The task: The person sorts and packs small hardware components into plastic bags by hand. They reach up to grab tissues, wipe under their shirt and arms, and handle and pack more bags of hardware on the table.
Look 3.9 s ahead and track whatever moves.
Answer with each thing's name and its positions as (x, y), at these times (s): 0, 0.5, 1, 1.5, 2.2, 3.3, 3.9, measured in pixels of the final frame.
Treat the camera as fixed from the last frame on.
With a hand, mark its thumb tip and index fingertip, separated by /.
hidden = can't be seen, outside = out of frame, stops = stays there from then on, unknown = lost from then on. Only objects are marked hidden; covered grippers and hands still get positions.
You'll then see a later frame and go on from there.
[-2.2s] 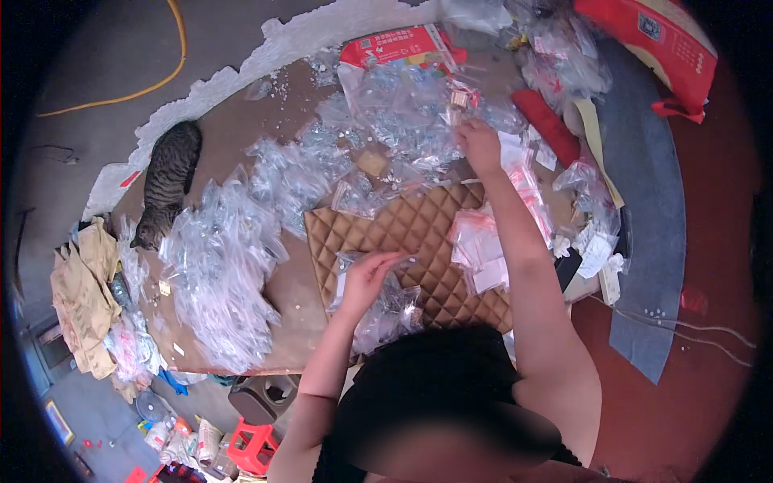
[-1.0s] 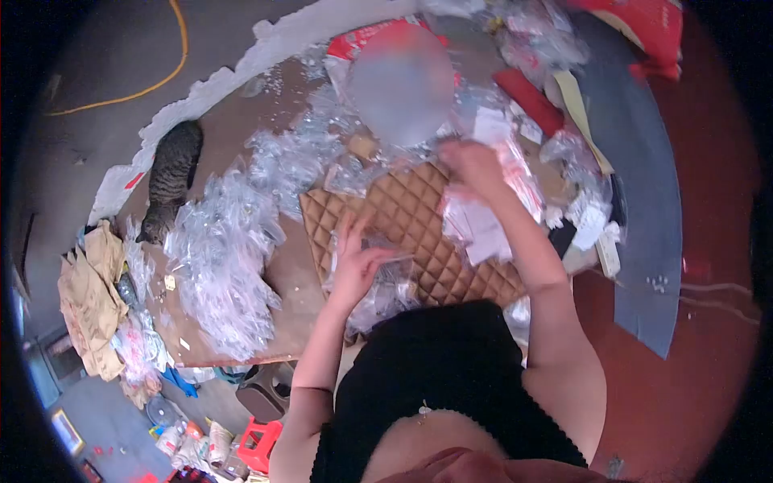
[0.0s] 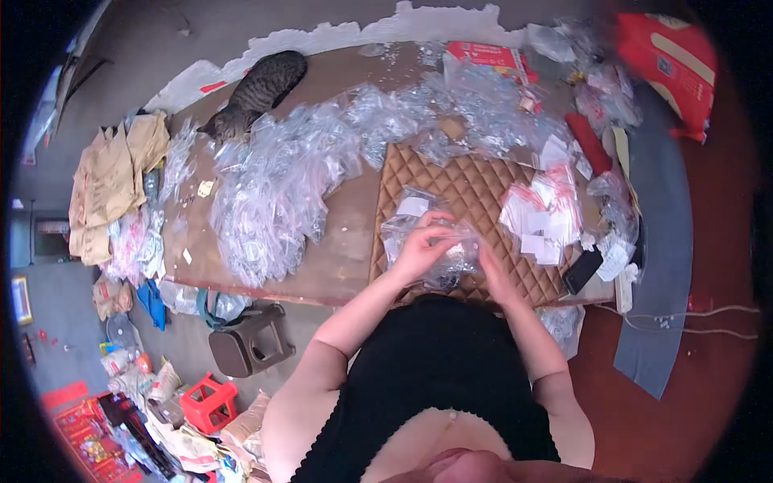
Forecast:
clear zip bag with white label: (460, 251) (494, 247) (499, 246) (497, 254) (453, 230) (409, 249) (426, 248)
small clear packet of screws: hidden hidden (370, 134) (399, 231) (423, 240) hidden hidden
left hand: (454, 245)/(458, 238) (401, 144)/(404, 134) (369, 135)/(371, 130) (398, 242)/(397, 237) (422, 258)/(429, 253) (389, 262)/(391, 247) (427, 252)/(425, 241)
right hand: (471, 251)/(467, 235) (502, 240)/(500, 227) (506, 245)/(506, 236) (504, 255)/(506, 244) (469, 223)/(466, 212) (435, 262)/(428, 256) (440, 247)/(443, 237)

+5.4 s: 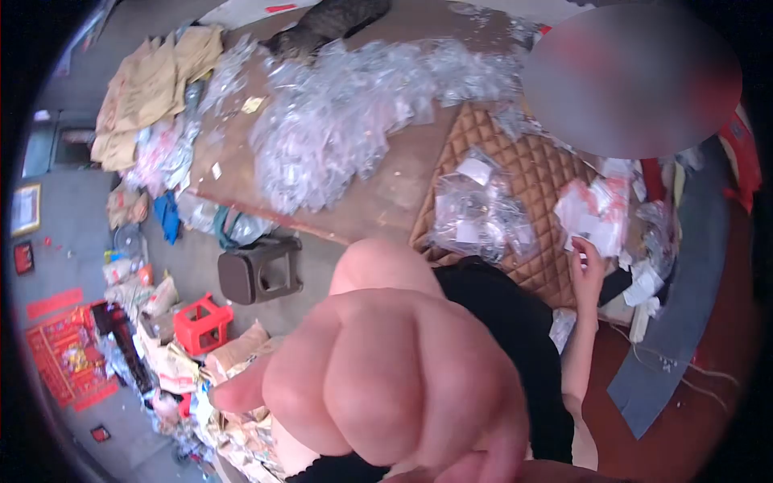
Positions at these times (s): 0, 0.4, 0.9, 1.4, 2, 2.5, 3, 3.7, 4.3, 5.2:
small clear packet of wooden dowels: hidden hidden hidden hidden hidden (537, 124) (557, 145) (500, 161) (525, 219) (565, 247)
clear zip bag with white label: hidden hidden hidden hidden hidden hidden hidden (586, 230) (567, 210) (551, 251)
left hand: (273, 433)/(341, 427) outside/(332, 469) (237, 455)/(349, 433) (207, 372)/(339, 382) (520, 140)/(520, 129) (529, 126)/(529, 126) (548, 152)/(550, 149) (502, 170)/(500, 175) (516, 234)/(513, 230) (490, 84)/(493, 81)
right hand: (577, 252)/(577, 239) (580, 251)/(579, 238) (577, 249)/(575, 236) (574, 246)/(574, 233) (585, 217)/(583, 206) (606, 115)/(611, 104) (585, 125)/(583, 120) (589, 245)/(593, 234) (579, 224)/(580, 213) (556, 252)/(561, 244)

